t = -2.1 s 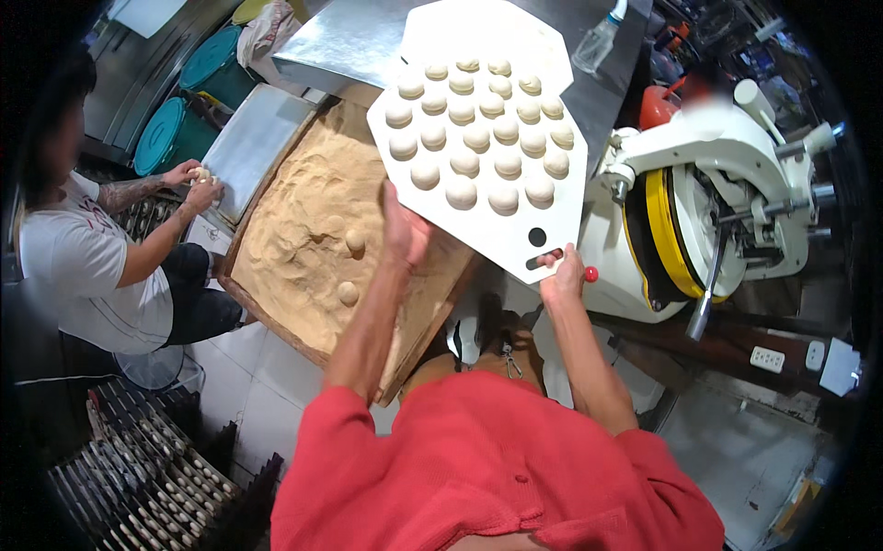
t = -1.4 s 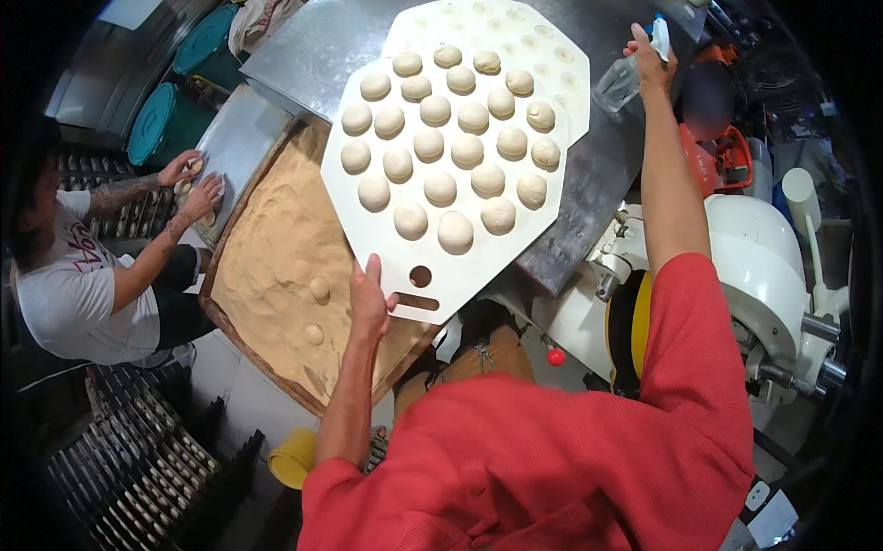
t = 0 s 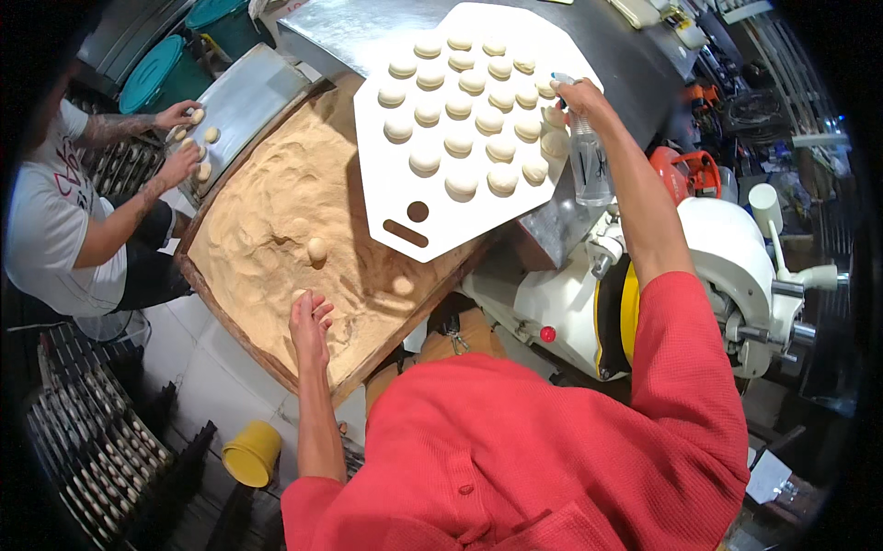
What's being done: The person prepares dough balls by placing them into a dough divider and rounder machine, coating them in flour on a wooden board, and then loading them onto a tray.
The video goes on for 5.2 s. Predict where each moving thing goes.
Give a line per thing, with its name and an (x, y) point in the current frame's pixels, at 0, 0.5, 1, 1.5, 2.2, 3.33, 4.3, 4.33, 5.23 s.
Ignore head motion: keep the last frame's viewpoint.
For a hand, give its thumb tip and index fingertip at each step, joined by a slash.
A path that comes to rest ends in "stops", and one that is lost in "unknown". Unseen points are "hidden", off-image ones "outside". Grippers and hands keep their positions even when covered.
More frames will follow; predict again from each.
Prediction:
white octagonal plastic dough tray: (458, 135) (458, 135) (458, 135) (458, 135) (458, 135) (460, 131) (460, 140) (458, 144) (326, 252)
clear spray bottle: (589, 158) (538, 125) (503, 150) (521, 260) (570, 210) (596, 200) (643, 127) stops
left hand: (305, 293)/(312, 292) (312, 302)/(318, 300) (297, 334)/(304, 331) (291, 342)/(299, 339) (350, 302)/(354, 300) (380, 227)/(393, 223) (373, 252)/(395, 247) (359, 255)/(388, 248) (239, 323)/(237, 325)
right hand: (554, 87)/(562, 104) (482, 54)/(500, 74) (434, 78)/(454, 96) (439, 199)/(461, 205) (516, 131)/(535, 144) (615, 121)/(613, 134) (425, 283)/(395, 268) (420, 288)/(393, 274) (389, 158)/(414, 145)

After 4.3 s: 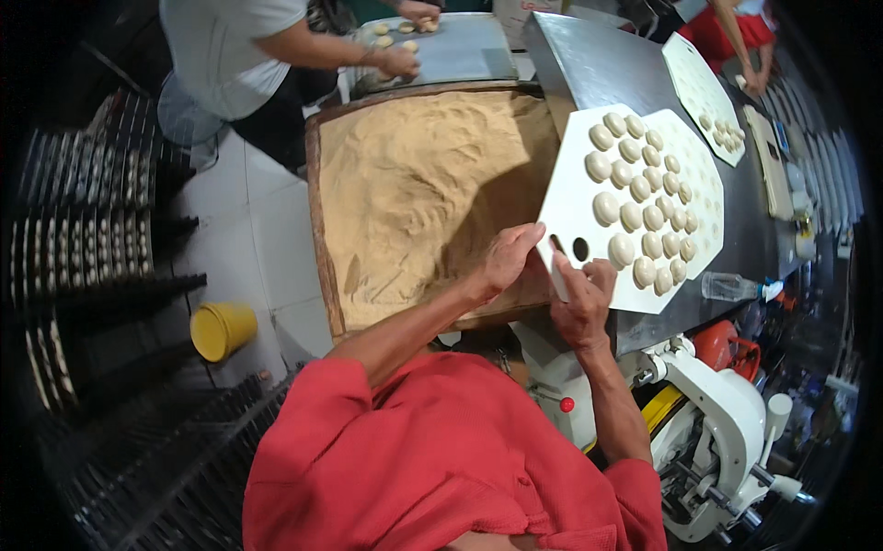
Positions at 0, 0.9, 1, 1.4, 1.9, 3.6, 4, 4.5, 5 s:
white octagonal plastic dough tray: (625, 207) (450, 210) (445, 215) (650, 166) (636, 196) (606, 202) stops
round dough ball: hidden hidden hidden hidden hidden (738, 211) (705, 150) hidden hidden
left hand: (537, 226)/(552, 238) (346, 207)/(334, 208) (349, 226)/(338, 224) (445, 146)/(437, 132) (488, 232)/(488, 230) (467, 311)/(458, 314) (556, 263)/(549, 251) (558, 282)/(560, 262) (449, 323)/(446, 306)
right hand: (560, 282)/(560, 256) (578, 180)/(594, 184) (570, 191)/(577, 203) (845, 223)/(837, 215) (581, 248)/(584, 236) (730, 196)/(737, 202) (709, 145)/(699, 138) (589, 193)/(597, 168) (561, 281)/(583, 255)

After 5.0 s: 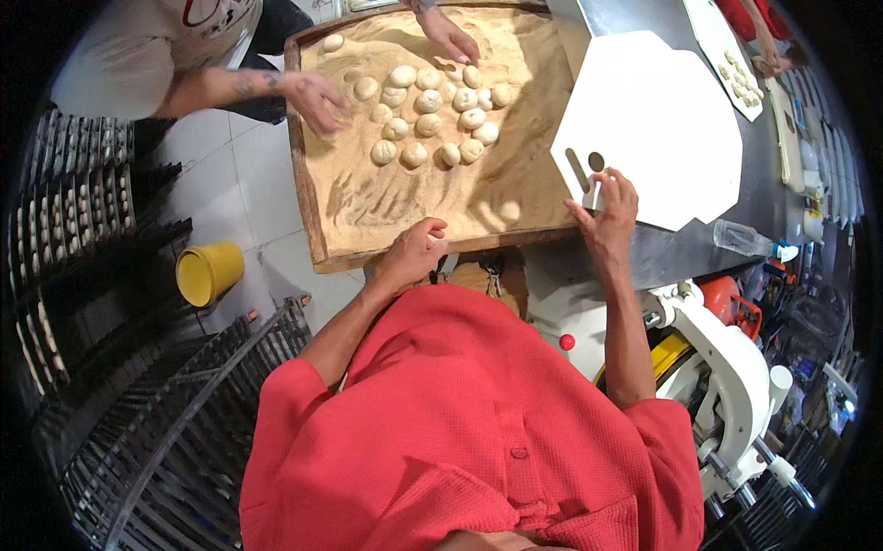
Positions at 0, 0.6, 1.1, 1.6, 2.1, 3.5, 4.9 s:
left hand: (443, 243)/(441, 225) (369, 269)/(365, 253) (394, 212)/(390, 193) (425, 174)/(418, 149) (438, 189)/(436, 163) (407, 199)/(401, 176) (462, 129)/(468, 114)
right hand: (574, 202)/(601, 175) (519, 127)/(538, 118) (510, 128)/(513, 117) (485, 141)/(496, 135) (489, 145)/(494, 126) (469, 136)/(472, 117) (493, 139)/(497, 124)

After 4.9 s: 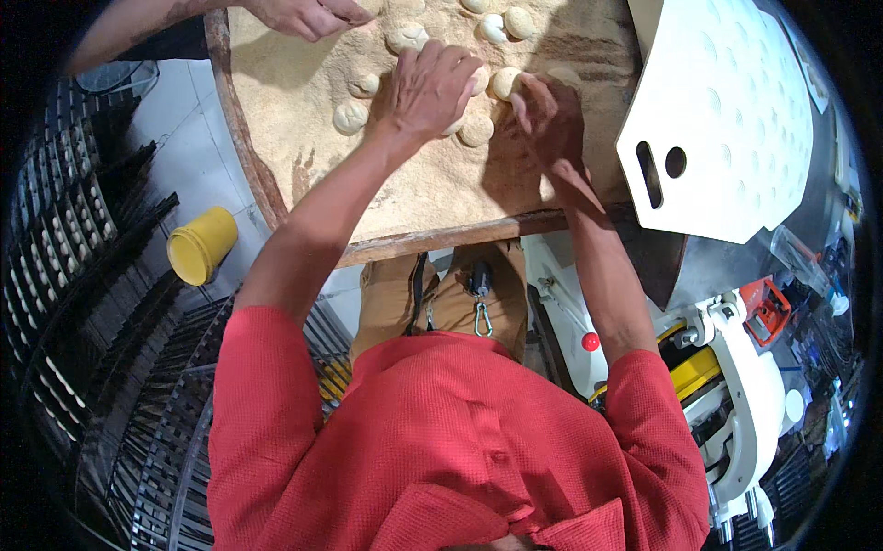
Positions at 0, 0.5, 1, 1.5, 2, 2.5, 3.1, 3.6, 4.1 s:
left hand: (469, 84)/(477, 60) (487, 54)/(505, 35) (505, 62)/(520, 39) (489, 7)/outside outside (502, 24)/(513, 12) outside outside (379, 15)/outside
right hand: (520, 98)/(526, 74) (532, 50)/(538, 24) (548, 49)/(555, 32) (546, 42)/(553, 28) (514, 51)/(516, 26) (537, 53)/(551, 29) (604, 24)/(612, 20) (566, 14)/(575, 12) (433, 43)/(440, 15)

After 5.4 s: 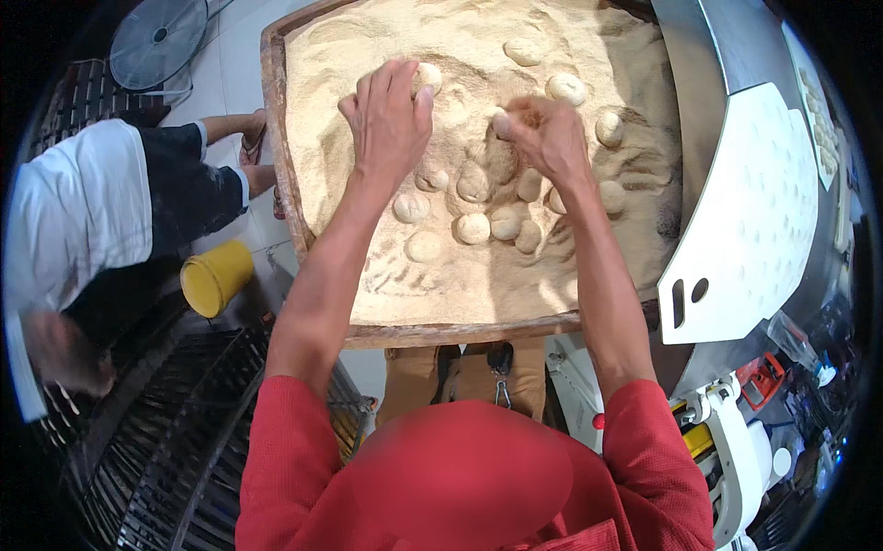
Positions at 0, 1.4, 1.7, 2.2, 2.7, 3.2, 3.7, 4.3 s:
round dough ball: hidden hidden hidden hidden hidden hidden (356, 322) (382, 376)
left hand: (432, 97)/(423, 66) (442, 194)/(435, 158) (408, 224)/(403, 206) (395, 308)/(377, 276) (401, 295)/(377, 261) (397, 276)/(373, 247) (367, 326)/(353, 305) (389, 378)/(377, 364)
right hand: (509, 119)/(517, 107) (493, 143)/(505, 123) (459, 192)/(465, 162) (445, 234)/(437, 200) (424, 224)/(435, 189) (448, 308)/(456, 276) (429, 254)/(428, 239) (406, 248)/(390, 237)

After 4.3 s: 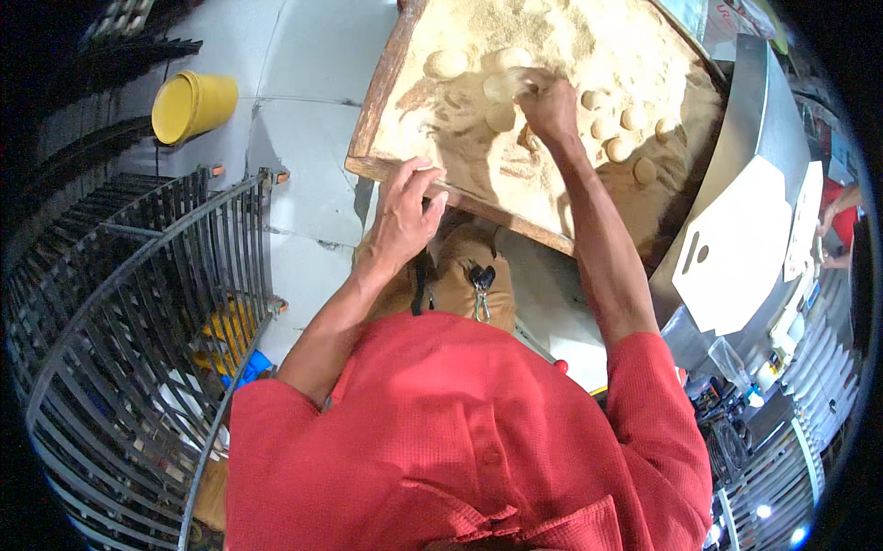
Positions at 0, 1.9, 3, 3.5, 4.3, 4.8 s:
round dough ball: (430, 193) (446, 125) (452, 141) (424, 179) (385, 187) (386, 187)
left hand: (436, 199)/(434, 175) (451, 132)/(456, 109) (457, 150)/(464, 128) (435, 179)/(438, 156) (397, 185)/(394, 162) (394, 190)/(390, 168)
right hand: (536, 79)/(525, 66) (593, 32)/(597, 18) (621, 60)/(633, 49) (539, 33)/(557, 20) (538, 28)/(545, 7) (526, 23)/(544, 13)

